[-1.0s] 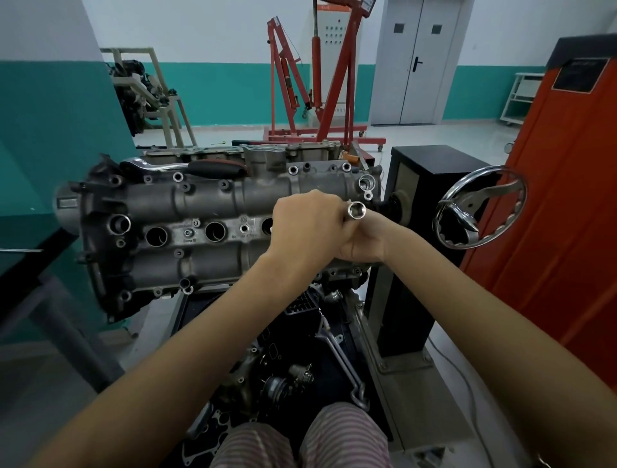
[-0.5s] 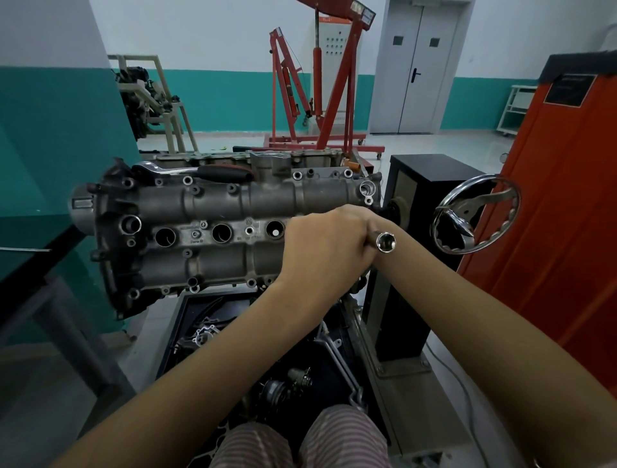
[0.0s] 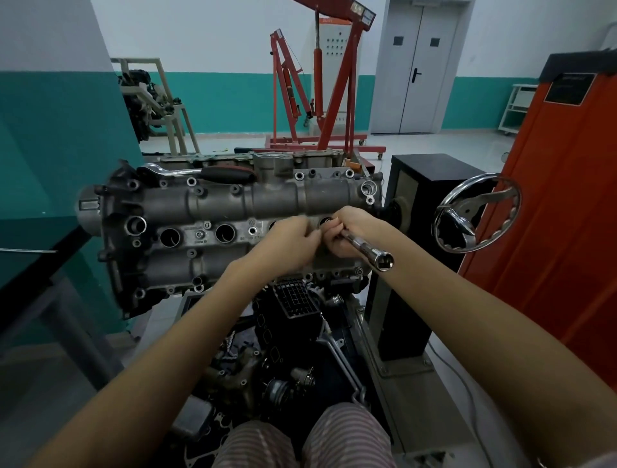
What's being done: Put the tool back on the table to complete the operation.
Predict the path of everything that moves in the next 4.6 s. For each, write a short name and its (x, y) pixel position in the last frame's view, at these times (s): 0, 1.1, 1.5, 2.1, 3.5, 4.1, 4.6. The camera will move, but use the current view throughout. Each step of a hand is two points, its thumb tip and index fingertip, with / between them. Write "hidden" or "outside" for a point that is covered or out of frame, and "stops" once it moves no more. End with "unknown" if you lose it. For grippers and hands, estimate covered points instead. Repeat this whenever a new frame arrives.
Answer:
chrome socket extension bar: (362, 247) (277, 287) (222, 282) (201, 324) (68, 215) outside outside
ratchet wrench with dark handle: (200, 174) (200, 174) (200, 174) (200, 174) (78, 165) outside outside
short chrome socket: hidden (199, 210) hidden hidden (71, 132) hidden hidden
left hand: (318, 231)/(314, 243) (191, 184)/(206, 190) (249, 233)/(244, 254) (252, 239)/(247, 259) (48, 158)/(35, 157) outside outside
right hand: (330, 223)/(329, 216) (259, 176)/(262, 212) (258, 188)/(247, 208) (284, 178)/(267, 196) (68, 150)/(73, 157) outside outside

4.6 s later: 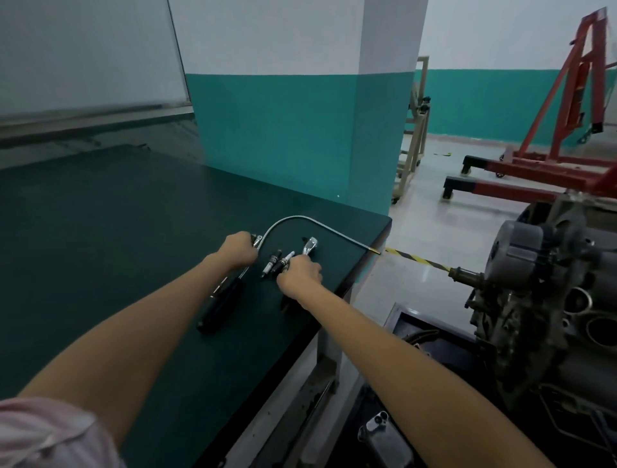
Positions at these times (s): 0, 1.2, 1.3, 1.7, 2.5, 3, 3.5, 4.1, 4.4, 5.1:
chrome socket extension bar: (237, 264) (263, 271) (261, 270) (263, 263) (266, 253) (259, 263) (258, 262) (265, 255) stops
ratchet wrench with dark handle: (299, 272) (286, 274) (284, 274) (277, 273) stops
short chrome socket: hidden (300, 263) (298, 264) (288, 264) (292, 270) stops
left hand: (251, 249)/(249, 256) (257, 250)/(251, 257) (261, 251)/(254, 256) (261, 253)/(259, 256) (265, 261)/(271, 263) (261, 273)/(276, 261) (262, 269)/(279, 259) (275, 257)/(279, 256) (278, 256)/(281, 255) (254, 263)/(263, 256)
right hand: (284, 272)/(300, 266) (305, 269)/(305, 276) (298, 274)/(297, 281) (286, 280)/(280, 287) (289, 280)/(290, 269) (285, 286)/(291, 267) (286, 285)/(292, 264) (288, 286)/(290, 265) (287, 287)/(290, 263) (285, 292)/(288, 280)

